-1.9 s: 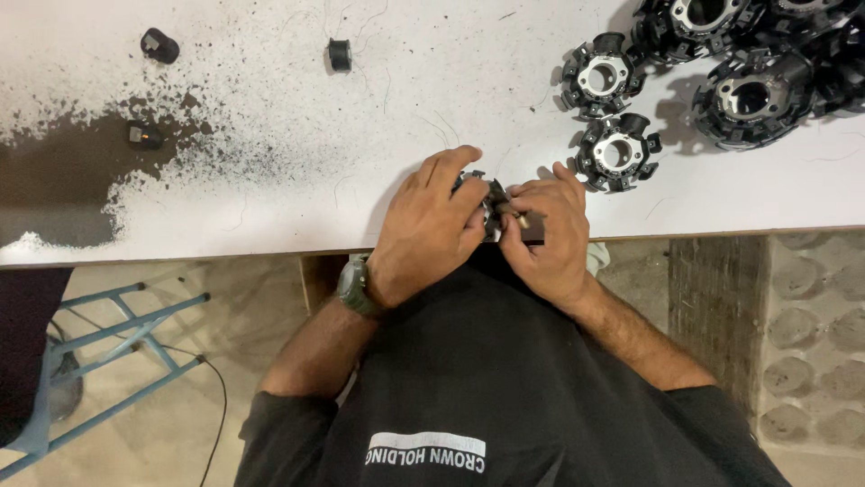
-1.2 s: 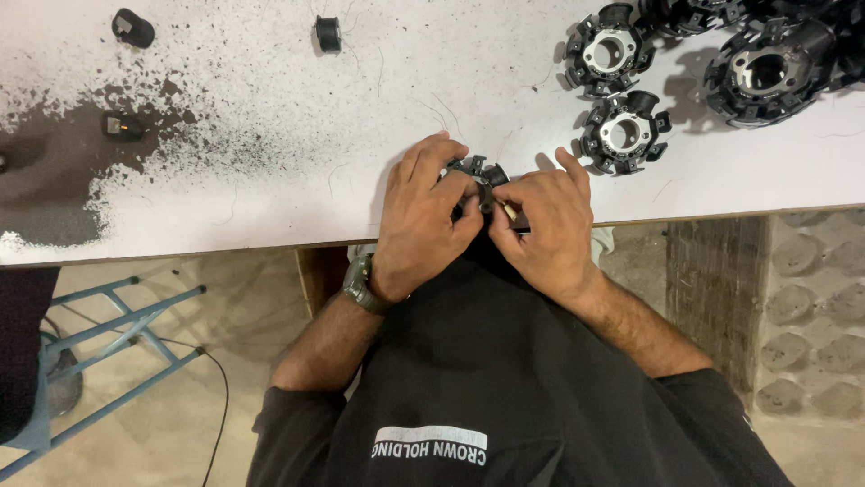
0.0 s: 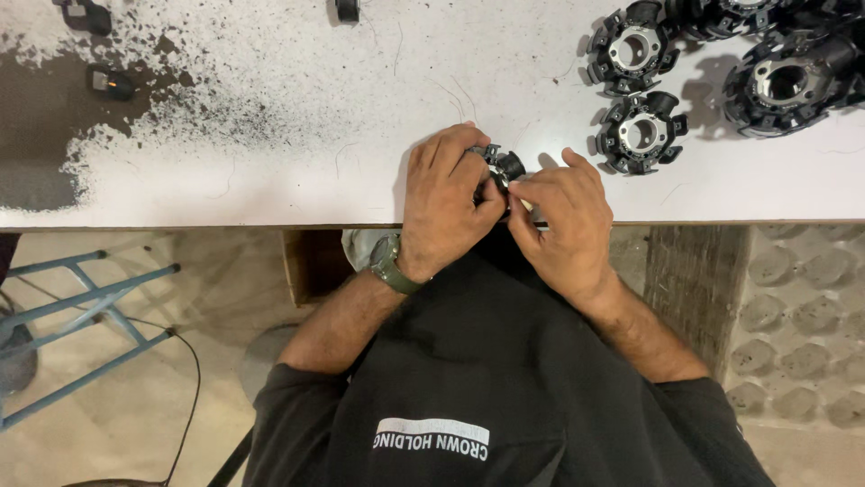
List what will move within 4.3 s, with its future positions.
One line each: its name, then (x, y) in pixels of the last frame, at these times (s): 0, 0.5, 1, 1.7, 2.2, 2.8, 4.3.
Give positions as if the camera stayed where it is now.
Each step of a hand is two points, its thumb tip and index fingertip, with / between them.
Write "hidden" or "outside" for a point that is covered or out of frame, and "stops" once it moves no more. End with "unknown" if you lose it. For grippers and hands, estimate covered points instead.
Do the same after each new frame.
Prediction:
black stator with silver hub: (489, 180) (488, 183) (492, 188) (487, 192) (489, 194) (487, 195) (489, 202)
small blade with taped handle: (528, 207) (533, 195) (538, 187) (534, 190) (534, 197) (522, 206) (588, 216)
left hand: (486, 182)/(482, 175) (489, 181)/(479, 160) (483, 179)/(488, 161) (476, 177)/(479, 161) (484, 182)/(487, 169) (466, 188)/(469, 169) (512, 236)/(491, 153)
right hand: (514, 198)/(518, 189) (520, 190)/(528, 178) (523, 186)/(528, 172) (518, 188)/(525, 174) (516, 194)/(525, 182) (506, 203)/(511, 190) (584, 220)/(606, 220)

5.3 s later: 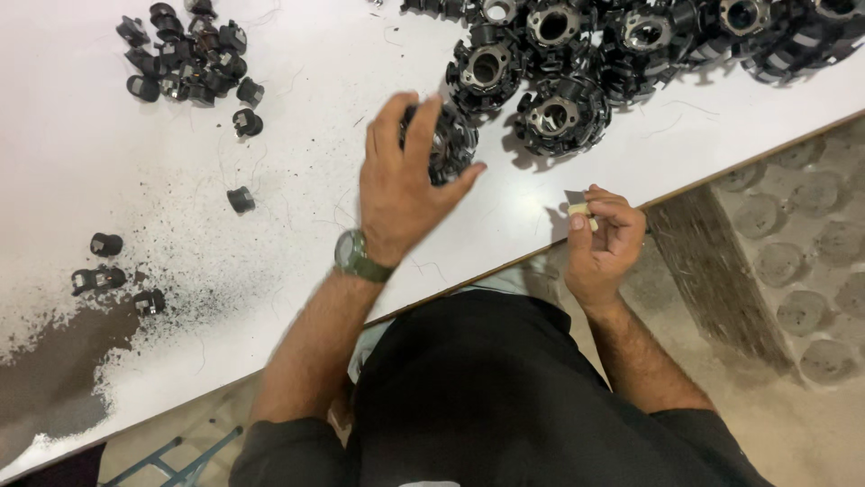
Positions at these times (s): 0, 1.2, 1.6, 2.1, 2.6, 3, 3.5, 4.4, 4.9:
black stator with silver hub: (435, 138) (488, 42) outside outside outside hidden hidden hidden hidden
small blade with taped handle: (580, 208) (815, 103) outside (724, 30) (629, 78) (566, 109) (209, 240) (197, 457) (419, 208)
stack of black stators: (558, 118) (554, 99) (576, 34) outside outside hidden hidden hidden hidden
stack of black stators: (485, 70) (485, 70) outside outside outside hidden hidden hidden hidden
small black coil bobbin: (241, 200) (241, 200) (241, 200) (241, 200) (241, 200) (241, 200) (241, 200) (139, 238) (235, 232)
left hand: (479, 175)/(435, 99) (558, 145)/outside (596, 79)/outside outside (544, 124)/(554, 53) (313, 338)/(293, 290) (182, 283)/(135, 246) (127, 245)/(108, 223) outside
right hand: (577, 209)/(599, 196) (819, 96)/(844, 88) outside unknown

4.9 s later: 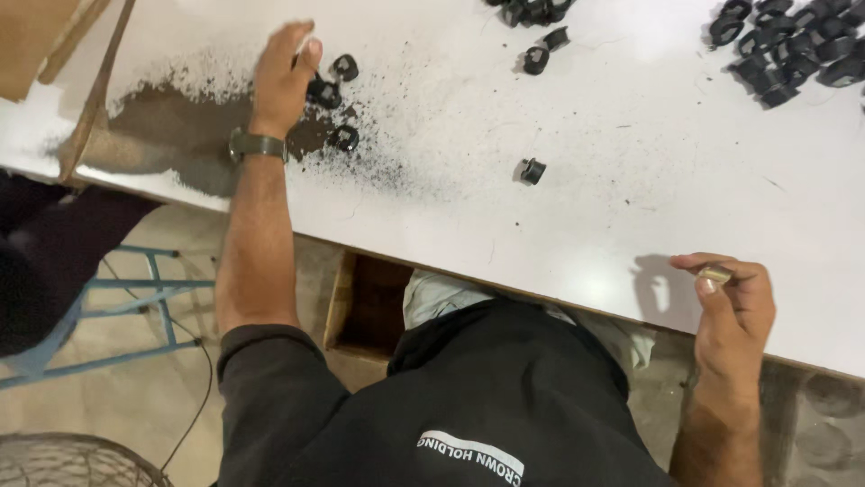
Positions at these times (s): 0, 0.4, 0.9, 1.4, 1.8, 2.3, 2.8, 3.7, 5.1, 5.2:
small blade with taped handle: (714, 275) (658, 280) (679, 297) (660, 287) (618, 268) (604, 273) (602, 278) (582, 324) (575, 327) (575, 327)
small black coil bobbin: (532, 172) (532, 172) (532, 172) (577, 261) (579, 259) (581, 288) stops
left hand: (352, 21)/outside (531, 190)/(527, 133) (578, 267)/(580, 215) (577, 277)/(569, 254) (561, 279)/(594, 242) (585, 303)/(568, 276) (552, 300)/(565, 287) (552, 299)/(557, 290) stops
right hand: (702, 273)/(706, 274) (653, 284)/(659, 279) (674, 299)/(681, 295) (655, 300)/(660, 295) (601, 298)/(607, 278) (576, 311)/(595, 281) (565, 302)/(589, 282) (573, 313)/(582, 309) (565, 315)/(575, 311) (565, 315)/(574, 311)

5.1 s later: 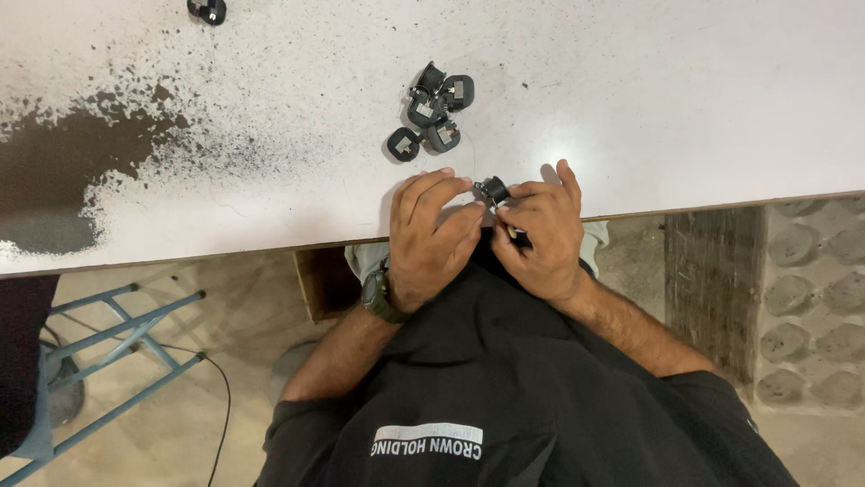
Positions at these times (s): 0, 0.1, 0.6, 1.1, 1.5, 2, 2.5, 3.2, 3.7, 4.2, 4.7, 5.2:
small blade with taped handle: (512, 231) (512, 232) (510, 231) (505, 234) (505, 232) (505, 202) (505, 172) (491, 182) (501, 183) (497, 230) (513, 201) (490, 187)
small black coil bobbin: (493, 191) (493, 191) (492, 191) (484, 190) (482, 192) (479, 193) (484, 195) (470, 207) (469, 198) (478, 197) (495, 169) (540, 122)
small black coil bobbin: (403, 143) (403, 143) (403, 143) (403, 143) (403, 143) (403, 143) (403, 143) (403, 143) (403, 143) (403, 143) (403, 143) (420, 164)
left hand: (475, 216)/(475, 206) (474, 214)/(475, 206) (474, 207)/(473, 194) (467, 208)/(466, 200) (465, 208)/(464, 200) (457, 208)/(453, 194) (466, 200)/(465, 188) (458, 208)/(457, 197) (451, 208)/(445, 202) (460, 213)/(452, 207) (438, 191)/(429, 180) (430, 184)/(411, 149)
right hand: (499, 220)/(504, 215) (499, 220)/(504, 216) (499, 219)/(502, 216) (495, 219)/(498, 220) (492, 216)/(496, 217) (495, 215)/(491, 216) (482, 212)/(490, 183) (474, 223)/(479, 194) (484, 218)/(488, 196) (486, 220)/(491, 217) (505, 195)/(509, 190) (483, 220)/(479, 196)

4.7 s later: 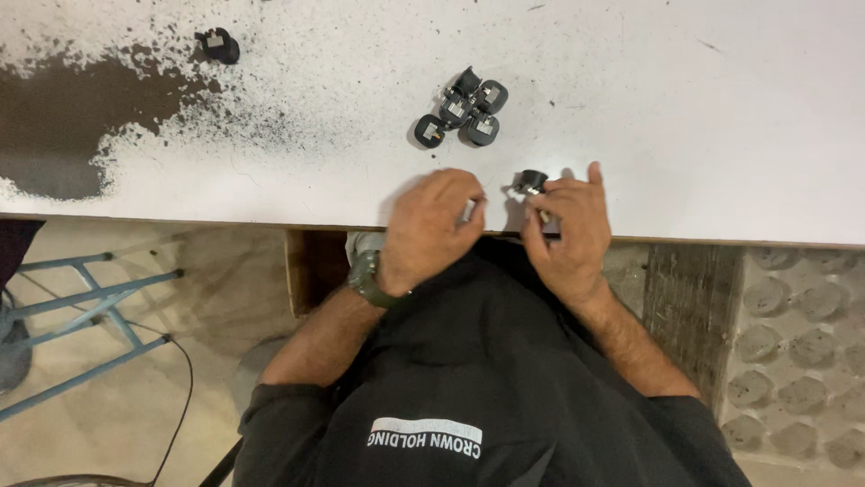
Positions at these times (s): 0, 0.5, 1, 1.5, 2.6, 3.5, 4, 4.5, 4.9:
small blade with taped handle: (543, 215) (523, 199) (511, 189) (533, 195) (499, 244) (503, 212) (505, 192) (501, 192) (497, 193)
small black coil bobbin: (530, 183) (572, 146) stops
small black coil bobbin: (430, 131) (458, 170) (493, 210) (490, 208) (484, 206) (480, 207) (479, 210) (475, 212) (473, 219)
left hand: (476, 196)/(470, 184) (467, 188)/(454, 152) (494, 222)/(489, 199) (472, 223)/(472, 210) (467, 219)/(467, 210) (458, 220)/(455, 210) (458, 215)/(459, 207) (461, 226)/(458, 223) (449, 210)/(446, 203)
right hand: (535, 209)/(542, 204) (511, 230)/(512, 206) (489, 229)/(500, 198) (503, 232)/(516, 204) (488, 234)/(494, 229) (487, 233)/(490, 229) (478, 226)/(490, 199) (471, 229)/(486, 203) (473, 237)/(482, 208)

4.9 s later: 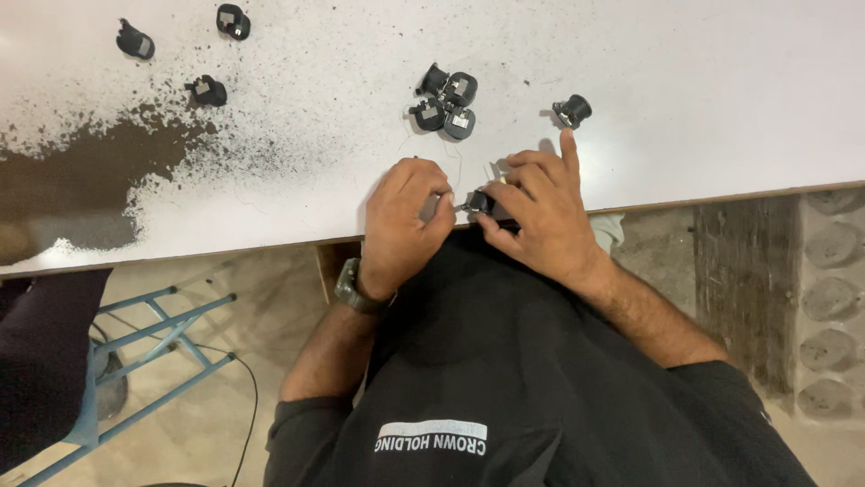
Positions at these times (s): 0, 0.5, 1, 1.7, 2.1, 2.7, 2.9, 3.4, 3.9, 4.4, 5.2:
small blade with taped handle: (500, 173) (500, 177) (497, 175) (501, 238) (502, 237) (547, 181) (534, 171) (487, 178) (491, 182) (492, 237) (490, 239)
small black coil bobbin: (478, 204) (479, 204) (478, 203) (480, 202) (481, 201) (525, 147) (541, 130) stops
small black coil bobbin: (428, 115) (428, 115) (428, 115) (428, 115) (428, 115) (428, 115) (446, 123) (462, 206) stops
left hand: (451, 198)/(446, 192) (465, 201)/(461, 197) (456, 209)/(452, 199) (468, 211)/(458, 208) (471, 212)/(462, 209) (463, 162)/(431, 145) (469, 137)/(435, 112) (463, 226)/(451, 190) (449, 225)/(449, 212) (455, 226)/(449, 216) (453, 217)/(448, 211)
right hand: (482, 222)/(486, 191) (481, 220)/(488, 191) (481, 219)/(488, 192) (489, 227)/(492, 222) (490, 227)/(493, 221) (535, 181)/(537, 169) (539, 191)/(522, 182) (468, 225)/(472, 189) (466, 226)/(480, 196) (483, 234)/(481, 225) (478, 231)/(479, 226)

